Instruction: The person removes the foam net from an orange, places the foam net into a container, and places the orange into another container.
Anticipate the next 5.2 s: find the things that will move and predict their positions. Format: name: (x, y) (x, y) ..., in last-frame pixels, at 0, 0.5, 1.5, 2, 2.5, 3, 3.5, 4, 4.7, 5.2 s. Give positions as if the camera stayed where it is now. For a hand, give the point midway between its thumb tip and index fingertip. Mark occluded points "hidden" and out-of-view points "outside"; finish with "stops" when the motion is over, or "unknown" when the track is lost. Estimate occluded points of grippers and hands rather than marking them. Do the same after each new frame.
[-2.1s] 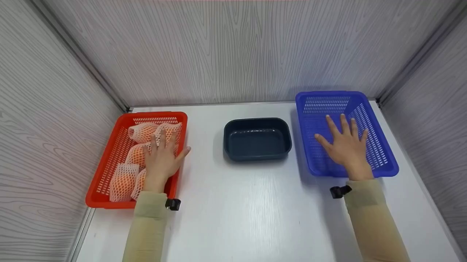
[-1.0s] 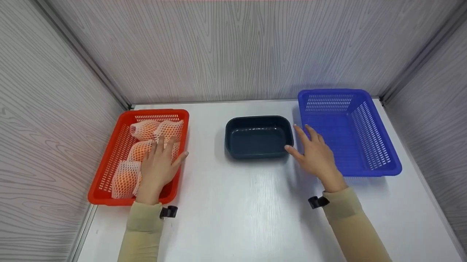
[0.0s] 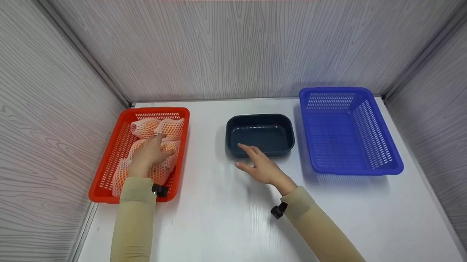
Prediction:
orange: (171, 148) (171, 148) (169, 147) (167, 139) (182, 134) (213, 143) (238, 153) (248, 156) (255, 168) (258, 176)
white foam net: (171, 148) (171, 148) (170, 146) (170, 140) (182, 134) (214, 142) (239, 150) (249, 156) (256, 169) (258, 174)
left hand: (168, 139) (171, 144) (170, 144) (169, 136) (182, 129) (214, 138) (238, 149) (247, 154) (252, 165) (249, 165)
right hand: (234, 150) (223, 155) (217, 164) (225, 161) (236, 155) (241, 150) (245, 146) (253, 149) (257, 160) (260, 165)

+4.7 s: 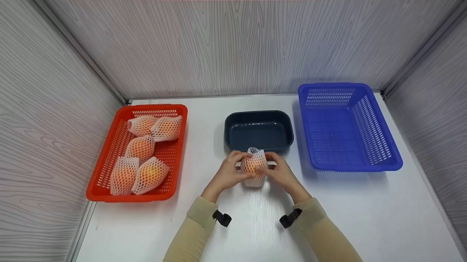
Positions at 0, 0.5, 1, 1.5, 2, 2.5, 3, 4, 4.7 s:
orange: (254, 165) (257, 173) (259, 175) (258, 175) (257, 176) (256, 177) (257, 178) (255, 178) (254, 175)

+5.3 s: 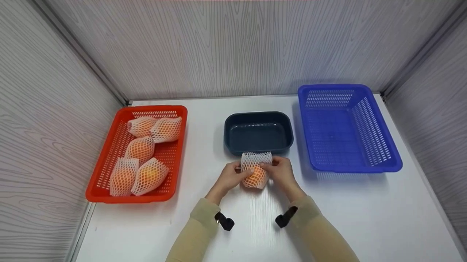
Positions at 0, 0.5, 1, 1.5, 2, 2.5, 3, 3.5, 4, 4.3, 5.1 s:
white foam net: (255, 170) (253, 170) (250, 166) (251, 170) (252, 171) (250, 167) (247, 165) (243, 162) (238, 157) (235, 145) (241, 133)
left hand: (249, 164) (247, 160) (242, 157) (248, 164) (247, 167) (243, 160) (239, 157) (236, 155) (228, 149) (223, 139) (230, 123)
right hand: (258, 159) (257, 159) (253, 167) (257, 168) (257, 165) (252, 170) (253, 170) (256, 168) (256, 172) stops

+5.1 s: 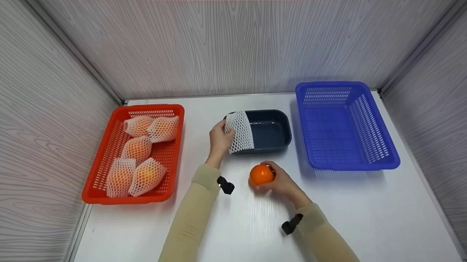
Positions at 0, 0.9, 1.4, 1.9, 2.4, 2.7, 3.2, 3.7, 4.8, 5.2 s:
orange: (261, 175) (262, 176) (261, 175) (261, 176) (262, 176) (262, 175) (271, 164) (295, 140) (325, 114) (330, 113)
left hand: (228, 121) (233, 122) (233, 126) (243, 133) (244, 141) (244, 139) (242, 141) (254, 145) (302, 163) (305, 166)
right hand: (255, 172) (255, 172) (256, 171) (256, 171) (256, 172) (258, 171) (265, 158) (289, 134) (321, 107) (325, 104)

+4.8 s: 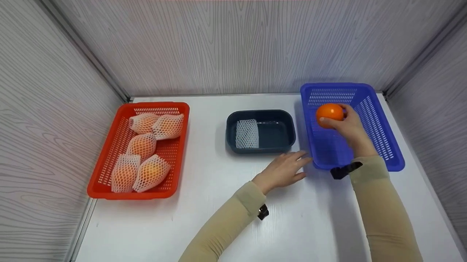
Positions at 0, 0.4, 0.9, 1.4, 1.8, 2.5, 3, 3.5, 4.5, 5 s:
orange: (330, 115) (335, 114) (334, 126) (320, 125) (318, 112) (320, 107) (331, 106) stops
left hand: (306, 163) (309, 166) (309, 166) (309, 166) (308, 166) (310, 168) (283, 159) (239, 147) (175, 130) (171, 123)
right hand: (326, 107) (330, 104) (327, 117) (321, 119) (318, 115) (317, 106) (303, 111) (277, 131) (237, 152) (224, 160)

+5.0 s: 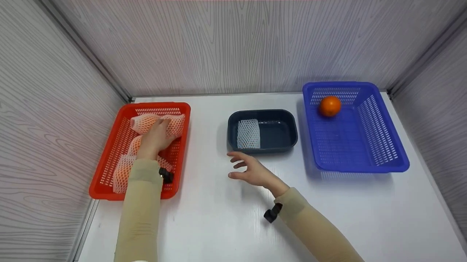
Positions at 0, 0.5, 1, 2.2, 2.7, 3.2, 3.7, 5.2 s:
orange in white foam net: (171, 126) (172, 128) (171, 134) (174, 124) (192, 126) (217, 135) (237, 141) (260, 171)
left hand: (172, 124) (175, 122) (173, 130) (172, 122) (191, 123) (216, 130) (236, 139) (255, 164)
right hand: (225, 161) (218, 167) (210, 173) (212, 160) (218, 147) (230, 133) (245, 137) (266, 162)

